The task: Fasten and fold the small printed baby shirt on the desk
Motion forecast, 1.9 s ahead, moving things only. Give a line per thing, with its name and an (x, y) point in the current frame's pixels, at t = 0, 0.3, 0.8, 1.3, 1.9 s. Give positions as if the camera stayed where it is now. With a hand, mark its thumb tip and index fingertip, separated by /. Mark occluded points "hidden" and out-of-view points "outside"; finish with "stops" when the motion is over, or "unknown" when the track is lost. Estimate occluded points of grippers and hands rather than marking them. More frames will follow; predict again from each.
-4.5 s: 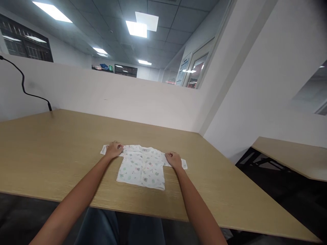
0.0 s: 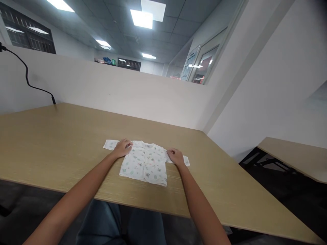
left hand: (130, 147)/(132, 146) (131, 147)/(132, 146) (124, 135)/(126, 133) outside outside

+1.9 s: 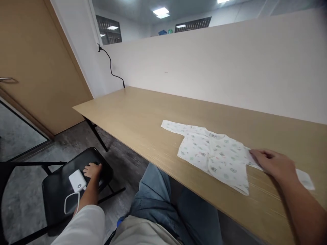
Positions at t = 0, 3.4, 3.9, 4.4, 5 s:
white printed baby shirt: (214, 155) (214, 155) (214, 155) (207, 150) (228, 114)
right hand: (252, 152)/(252, 154) (256, 150)/(253, 154) (259, 150)/(254, 152) (284, 163)/(280, 159) outside

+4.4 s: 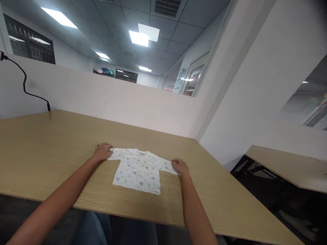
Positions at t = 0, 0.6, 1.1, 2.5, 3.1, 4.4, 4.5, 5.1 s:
white printed baby shirt: (138, 170) (142, 140) (141, 154) (140, 164) (144, 165) (140, 168) stops
left hand: (112, 152)/(112, 149) (111, 123)/(111, 123) (106, 142)/(107, 143) (103, 161)/(108, 154) (136, 154)/(136, 152) (130, 156)/(130, 156) (129, 156)/(131, 154) (132, 154)/(130, 151)
right hand: (173, 164)/(172, 162) (181, 141)/(181, 141) (180, 156)/(180, 156) (174, 158)/(173, 156) (175, 161)/(174, 158) (156, 158)/(155, 159) (155, 160)/(154, 160) (157, 159)/(160, 152)

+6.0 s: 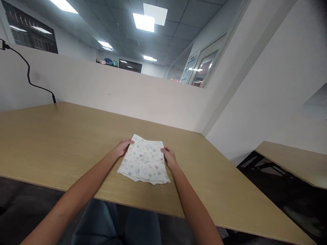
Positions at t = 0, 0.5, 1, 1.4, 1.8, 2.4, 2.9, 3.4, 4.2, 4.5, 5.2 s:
white printed baby shirt: (145, 160) (145, 170) (145, 169) (149, 143) (146, 151) stops
left hand: (136, 144)/(136, 142) (125, 133)/(125, 141) (134, 164)/(134, 158) (133, 143)/(135, 143) (132, 156)/(132, 155) (142, 152)/(141, 153) (139, 154)/(141, 155) stops
right hand: (161, 150)/(161, 149) (174, 148)/(175, 155) (159, 165)/(160, 166) (165, 146)/(163, 146) (161, 161)/(157, 161) (153, 158)/(151, 159) (156, 160)/(154, 159) stops

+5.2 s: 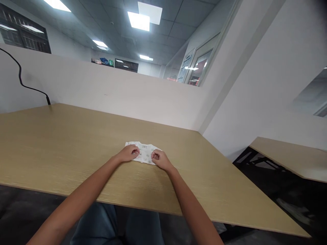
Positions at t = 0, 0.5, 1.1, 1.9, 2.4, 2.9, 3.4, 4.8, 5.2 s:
right hand: (155, 160)/(153, 159) (154, 160)/(152, 159) (156, 159)/(153, 156) (156, 157)/(151, 153) stops

